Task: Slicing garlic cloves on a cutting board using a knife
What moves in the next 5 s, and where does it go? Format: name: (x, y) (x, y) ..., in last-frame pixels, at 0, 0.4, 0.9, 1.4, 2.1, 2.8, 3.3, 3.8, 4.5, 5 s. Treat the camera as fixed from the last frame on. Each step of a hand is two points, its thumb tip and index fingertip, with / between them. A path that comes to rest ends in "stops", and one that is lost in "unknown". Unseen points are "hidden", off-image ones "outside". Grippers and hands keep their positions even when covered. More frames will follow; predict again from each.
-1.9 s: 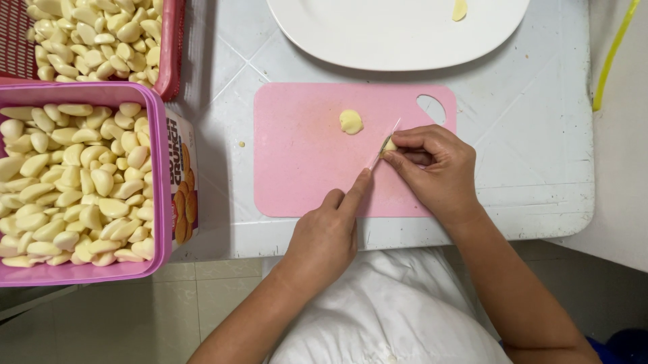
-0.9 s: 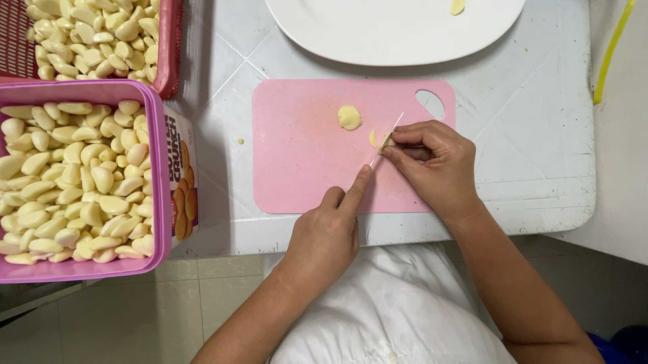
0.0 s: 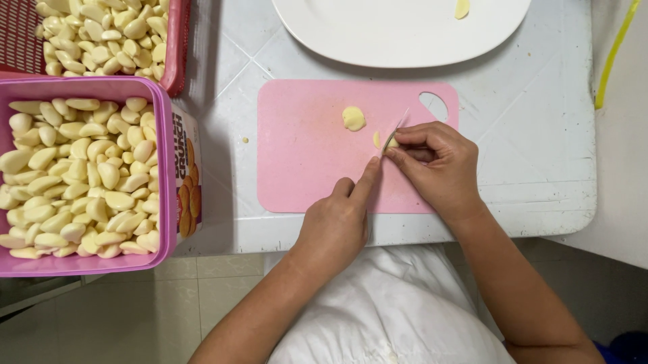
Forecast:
small kitchen knife: (385, 149) (384, 148) (374, 146) (381, 141) (385, 138) (384, 139) (386, 132) (374, 145) (381, 146) (385, 138)
peeled garlic clove: (392, 143) (391, 142) (396, 128) stops
left hand: (356, 205)/(373, 160) (356, 205)/(373, 161) (348, 203)/(360, 157) (355, 199)/(369, 152) (357, 194)/(373, 148) (356, 194)/(373, 149) (360, 190)/(375, 144) (349, 203)/(362, 157) (354, 203)/(371, 158) (359, 193)/(374, 148)
right hand: (389, 149)/(399, 136) (389, 151)/(399, 137) (394, 134)/(402, 119) stops

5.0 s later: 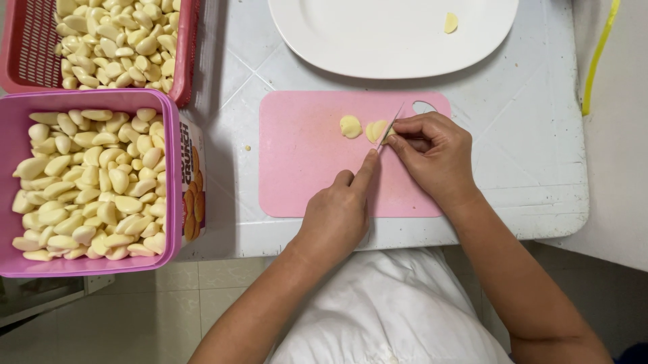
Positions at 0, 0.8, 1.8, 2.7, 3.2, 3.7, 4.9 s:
small kitchen knife: (381, 145) (384, 139) (376, 155) (385, 138) (387, 133) (369, 158) (386, 140)
left hand: (356, 197)/(371, 154) (357, 192)/(374, 148) (348, 214)/(364, 170) (358, 196)/(375, 150) (363, 187)/(378, 144) (343, 213)/(356, 171) (360, 196)/(377, 150)

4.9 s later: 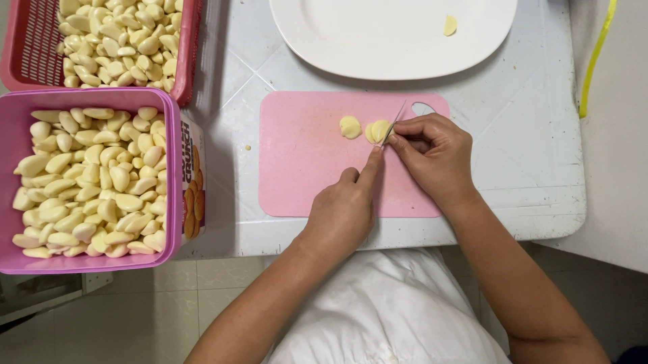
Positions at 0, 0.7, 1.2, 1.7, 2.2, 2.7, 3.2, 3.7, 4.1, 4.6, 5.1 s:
small kitchen knife: (385, 140) (380, 149) (373, 160) (377, 154) (384, 141) (386, 136) (376, 155) (377, 154) (382, 147) (390, 131) (372, 160)
left hand: (359, 195)/(376, 149) (351, 205)/(369, 161) (347, 220)/(362, 174) (350, 213)/(364, 169) (357, 197)/(372, 151) (358, 191)/(375, 147) (347, 218)/(363, 170) (351, 213)/(365, 170) (356, 203)/(371, 159) (364, 183)/(380, 142) (344, 216)/(360, 174)

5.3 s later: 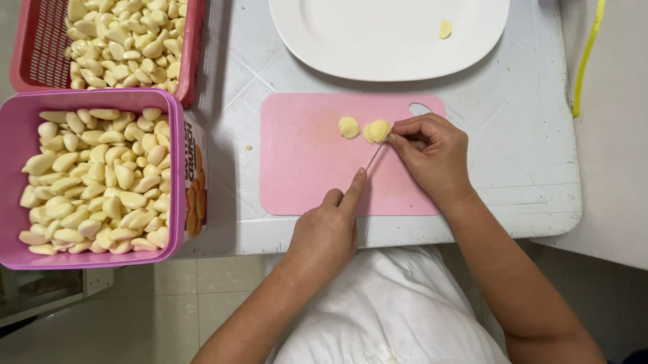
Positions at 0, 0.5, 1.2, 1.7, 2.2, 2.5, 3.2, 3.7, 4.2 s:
small kitchen knife: (372, 160) (375, 154) (384, 140) (388, 134) (366, 154) (360, 169) (354, 174) (334, 199) (341, 189)
peeled garlic clove: (389, 131) (389, 131) (391, 131) (392, 129) (390, 134) (388, 131) (451, 23) (403, 57) hidden
left hand: (345, 218)/(360, 175) (349, 211)/(364, 169) (356, 195)/(373, 150) (361, 184)/(378, 144) (344, 198)/(355, 163) (335, 202)/(348, 174) (333, 206)/(350, 173) (326, 210)/(332, 213) (333, 204)/(348, 169)
right hand: (390, 135)/(395, 128) (390, 135)/(396, 129) (390, 135)/(396, 129) (391, 136)/(397, 121) (391, 140)/(395, 126) (393, 137)/(392, 128) (456, 9)/outside (125, 190)/(98, 164) (137, 139)/(96, 127)

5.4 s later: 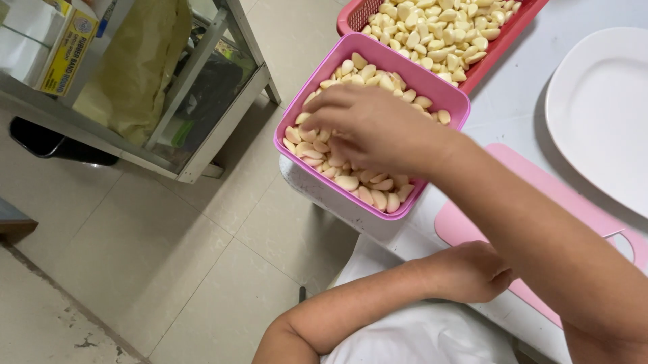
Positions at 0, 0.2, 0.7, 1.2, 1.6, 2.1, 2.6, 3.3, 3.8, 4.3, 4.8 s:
small kitchen knife: (607, 236) (613, 234) (521, 268) (524, 266) (527, 265) (524, 268) (523, 269) (527, 266) (525, 267) (522, 270) (520, 271)
left hand: (516, 269)/(505, 279) (519, 269)/(519, 278) (516, 274)/(540, 263) (515, 274)/(547, 255) (517, 274)/(548, 255) (517, 275)/(546, 258) (517, 276)/(544, 262) (517, 275)/(547, 258) (516, 274)/(548, 255) (513, 274)/(541, 266) (514, 276)/(523, 279)
right hand: (337, 138)/(306, 133) (337, 161)/(319, 149) (356, 134)/(333, 133) (364, 142)/(351, 143) (378, 85)/(359, 95) (411, 76)/(365, 65) (373, 125)/(361, 121) (370, 155)/(352, 154) (372, 142)/(360, 120) (381, 188)/(367, 179) (381, 166)/(381, 159)

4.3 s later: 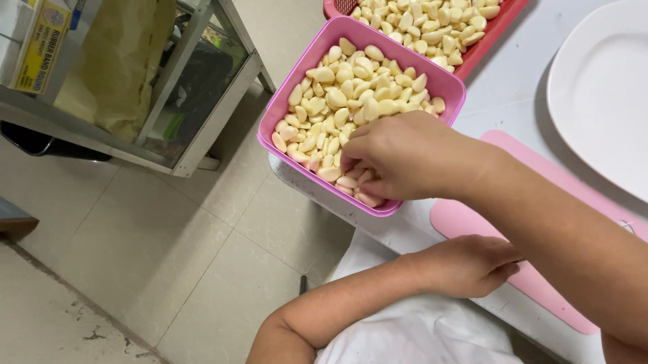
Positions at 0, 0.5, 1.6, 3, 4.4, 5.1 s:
small kitchen knife: (519, 262) (517, 263) (533, 255) (523, 260) (532, 259) (526, 261)
handful of peeled garlic cloves: hidden hidden (410, 86) hidden (407, 102) (415, 78)
left hand: (511, 267)/(540, 258) (511, 268)/(521, 271) (513, 266)/(548, 245) (511, 267)/(540, 258) (516, 267)/(549, 247) (514, 268)/(551, 245)
right hand: (372, 182)/(358, 173) (372, 159)/(372, 151) (398, 67)/(376, 83) (395, 163)/(395, 181) (393, 120)/(372, 100) (408, 85)/(382, 77)

